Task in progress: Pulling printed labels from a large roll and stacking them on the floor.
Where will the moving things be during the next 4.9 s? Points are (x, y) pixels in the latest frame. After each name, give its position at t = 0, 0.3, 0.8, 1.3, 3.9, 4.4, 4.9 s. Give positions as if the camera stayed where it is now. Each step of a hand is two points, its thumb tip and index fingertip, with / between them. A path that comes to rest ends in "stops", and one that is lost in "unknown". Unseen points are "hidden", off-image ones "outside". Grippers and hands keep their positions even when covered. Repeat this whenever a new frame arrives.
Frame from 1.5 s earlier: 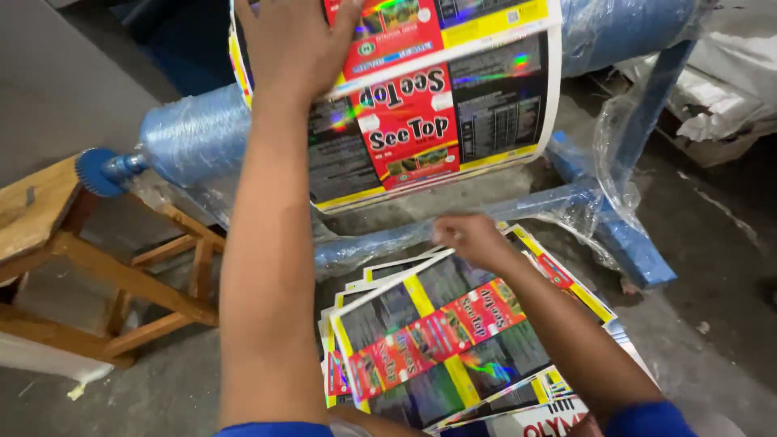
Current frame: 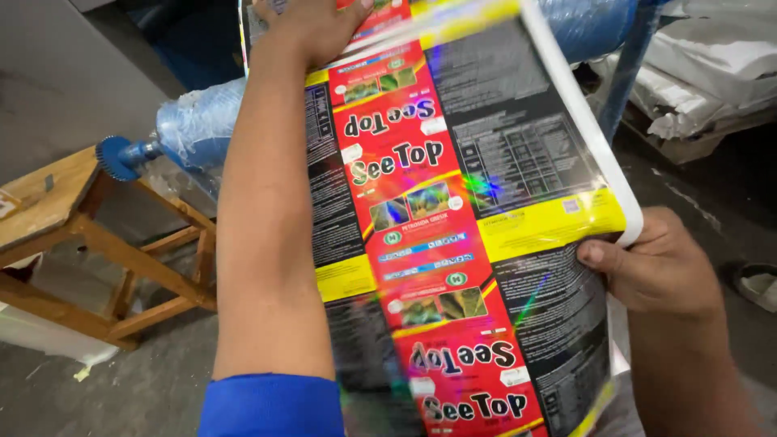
large roll of printed labels: (364, 18) (382, 13) (372, 39) hidden (366, 34) (370, 38) (373, 42)
See Top label sheet: (425, 255) (427, 249) (405, 202) (418, 290) (462, 340) stops
See Top label sheet: hidden hidden hidden (392, 117) (411, 228) (403, 198) (452, 303)
left hand: (368, 2)/outside (422, 13)/outside (485, 30)/outside unknown
right hand: (576, 254)/(555, 232) (535, 258)/(519, 241) (486, 223)/(477, 219) (475, 258)/(473, 255) (511, 253)/(500, 245) (488, 212)/(480, 210) (469, 254)/(464, 246)

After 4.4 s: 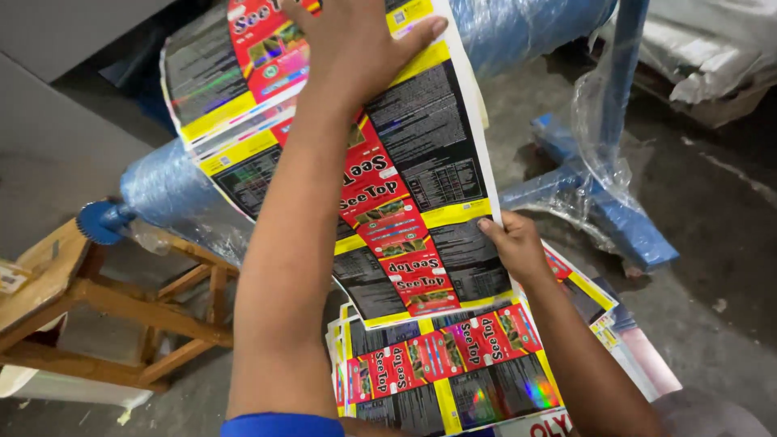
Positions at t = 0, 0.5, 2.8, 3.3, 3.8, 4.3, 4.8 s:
large roll of printed labels: (316, 62) (323, 64) (318, 26) (303, 67) (313, 72) (322, 77) (313, 77)
See Top label sheet: (388, 218) (454, 325) hidden (438, 355) (438, 355) hidden hidden
See Top label sheet: hidden (357, 132) (390, 282) (381, 217) (408, 307) (432, 346) (421, 360)
See Top label sheet: hidden hidden hidden hidden hidden (358, 147) (331, 112)
right hand: (482, 223)/(473, 221) (468, 268)/(462, 260) (537, 297)/(518, 279) (469, 236)/(461, 231) (459, 289)/(464, 285) (422, 256)/(418, 245) (501, 151)/(492, 145)

